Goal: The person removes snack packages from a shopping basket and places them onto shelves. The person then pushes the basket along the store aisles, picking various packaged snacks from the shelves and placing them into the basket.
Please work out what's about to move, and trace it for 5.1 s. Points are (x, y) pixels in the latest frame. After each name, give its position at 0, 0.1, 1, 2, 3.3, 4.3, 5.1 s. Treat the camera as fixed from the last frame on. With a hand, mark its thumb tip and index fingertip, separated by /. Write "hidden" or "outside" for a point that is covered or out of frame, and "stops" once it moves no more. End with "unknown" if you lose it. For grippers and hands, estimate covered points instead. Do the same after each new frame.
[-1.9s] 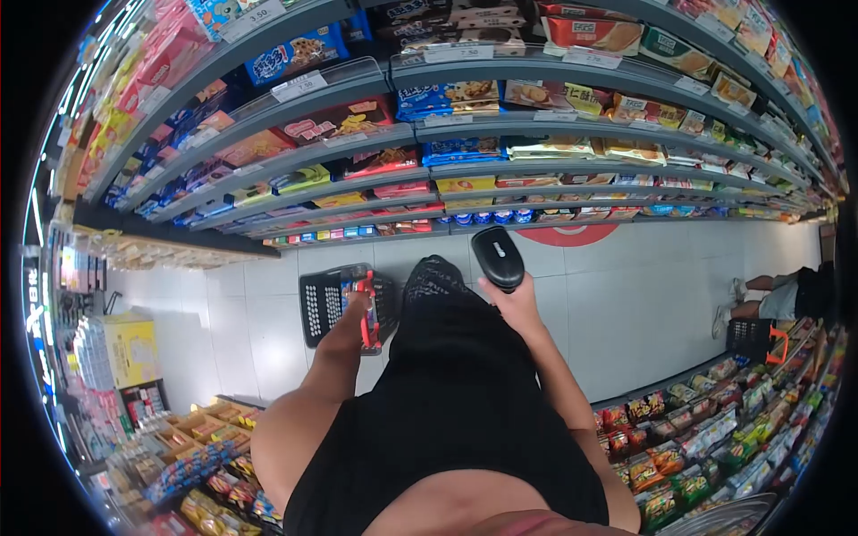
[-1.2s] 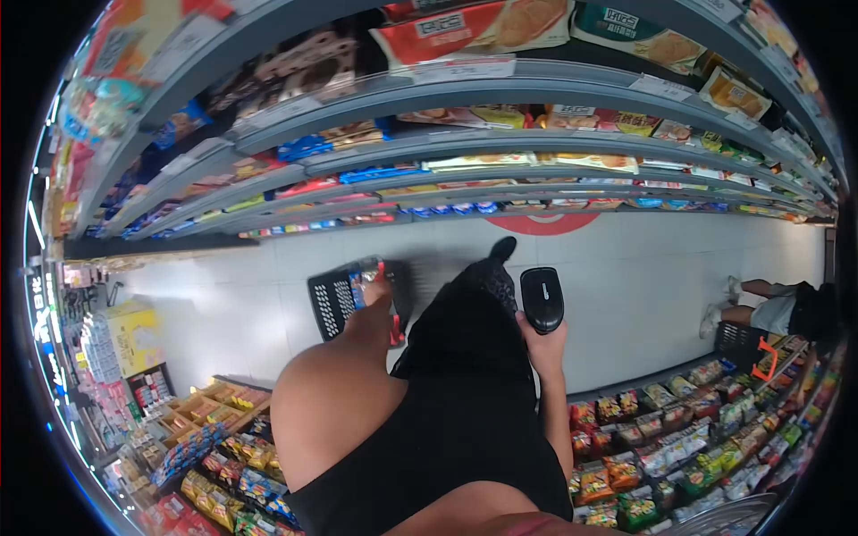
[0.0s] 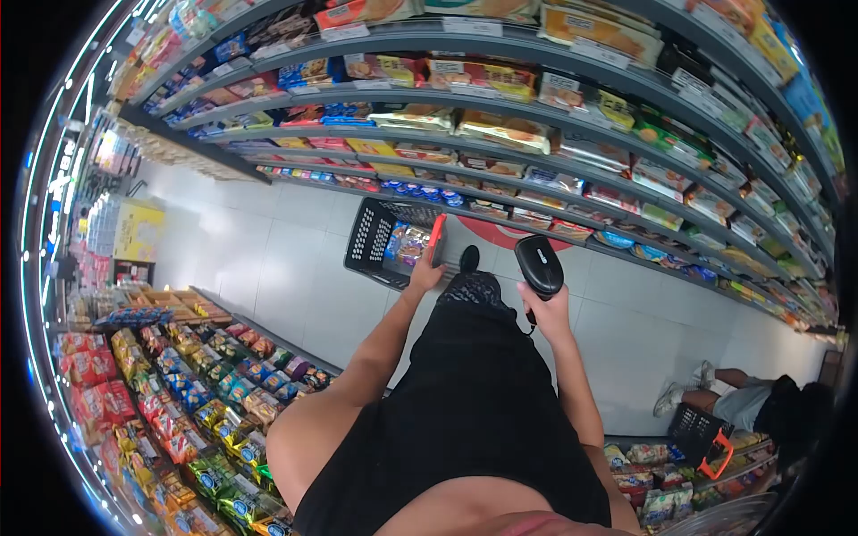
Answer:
black shopping basket with red handle: (395, 244) (401, 245) (432, 233) (505, 263) (661, 296) (667, 300) (667, 300)
black handheld barcode scanner: (539, 265) (552, 271) (636, 212) (741, 301) (799, 310) (812, 298) (814, 293)
left hand: (444, 266)/(432, 249) (453, 261)/(441, 243) (468, 229)/(456, 227) (563, 250)/(547, 256) (699, 282)/(693, 288) (809, 258)/(813, 256) (812, 252)/(810, 241)
right hand: (520, 285)/(524, 287) (532, 289)/(534, 289) (627, 222)/(626, 225) (736, 317)/(732, 309) (797, 315)/(796, 318) (810, 307)/(809, 309) (815, 306)/(812, 302)

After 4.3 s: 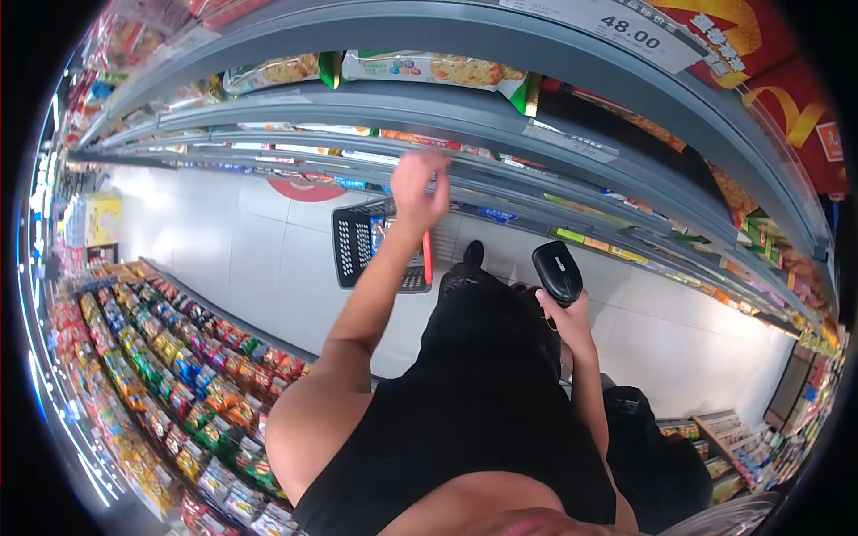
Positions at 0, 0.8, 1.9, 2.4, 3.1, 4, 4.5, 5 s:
black handheld barcode scanner: (558, 272) (576, 262) (596, 267) (589, 279) (501, 263) (394, 244) (419, 222) (433, 222)
white and red biscuit pack: (422, 141) (445, 143) (460, 181) (538, 292) (465, 269) (378, 258) (382, 265) (393, 258)
left hand: (441, 169)/(446, 162) (490, 154)/(476, 130) (471, 197)/(482, 168) (508, 258)/(545, 258) (459, 272)/(462, 254) (375, 256)/(386, 257) (378, 259)/(388, 270) (396, 252)/(401, 267)
right hand: (539, 292)/(546, 296) (569, 293)/(568, 281) (583, 294)/(586, 294) (579, 305)/(582, 302) (497, 291)/(500, 284) (397, 264)/(398, 258) (421, 243)/(423, 234) (433, 242)/(435, 235)

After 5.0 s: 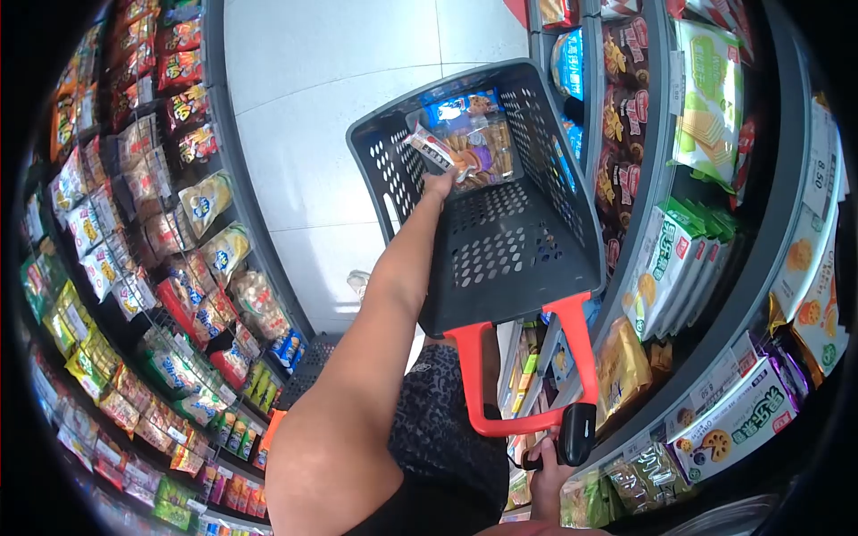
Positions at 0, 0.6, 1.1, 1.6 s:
black shopping basket with red handle: (479, 198) (479, 198) (479, 198) (497, 257)
black handheld barcode scanner: (576, 433) (588, 438) (565, 462) outside
white and red biscuit pack: (438, 153) (420, 140) (425, 153) (425, 153)
left hand: (456, 169)/(430, 175) (447, 164)/(414, 163) (510, 292)/(505, 276) (536, 435)/(530, 422)
right hand: (545, 440)/(554, 428) (556, 444)/(564, 431) (529, 473)/(539, 464) outside

